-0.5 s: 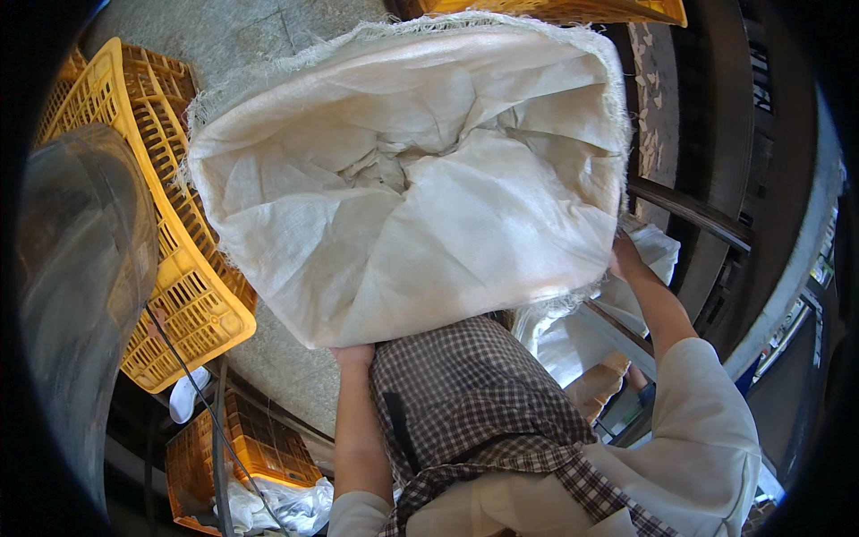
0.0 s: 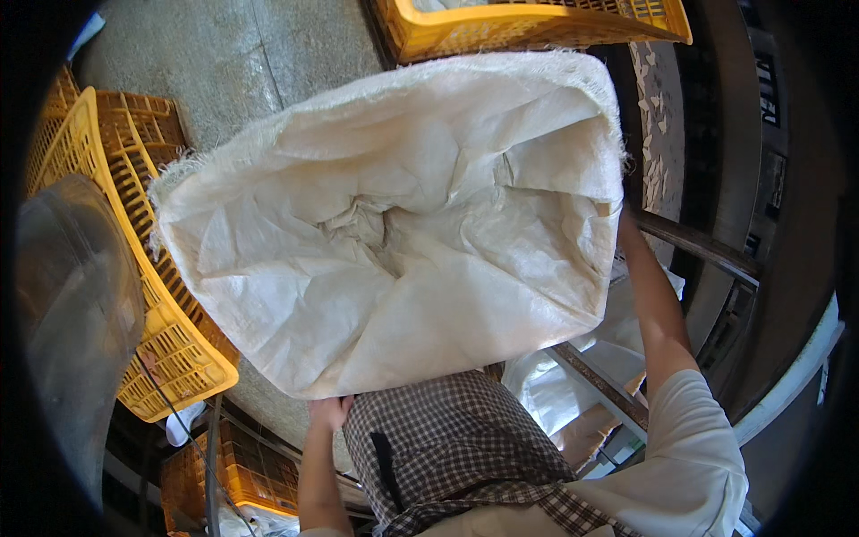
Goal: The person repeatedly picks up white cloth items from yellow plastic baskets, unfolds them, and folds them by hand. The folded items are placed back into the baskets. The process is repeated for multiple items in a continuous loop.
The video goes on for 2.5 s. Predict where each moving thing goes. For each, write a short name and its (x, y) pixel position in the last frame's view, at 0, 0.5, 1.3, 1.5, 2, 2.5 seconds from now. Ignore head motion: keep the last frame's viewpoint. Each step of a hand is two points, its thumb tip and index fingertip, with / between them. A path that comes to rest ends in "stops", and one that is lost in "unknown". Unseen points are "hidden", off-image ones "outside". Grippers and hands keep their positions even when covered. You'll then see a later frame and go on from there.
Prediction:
basket lined with white woven sack: (396, 226) (393, 229) (398, 237) (392, 231) (439, 209) (587, 158)
left hand: (349, 396)/(337, 376) (311, 369)/(291, 350) (289, 286)/(281, 274) (288, 334)/(263, 315) (307, 337)/(301, 311) (512, 264)/(491, 251)
right hand: (603, 186)/(602, 181) (588, 58)/(575, 64) (499, 275)/(504, 263) (532, 220)/(539, 192) (644, 152)/(656, 136) (484, 142)/(505, 108)

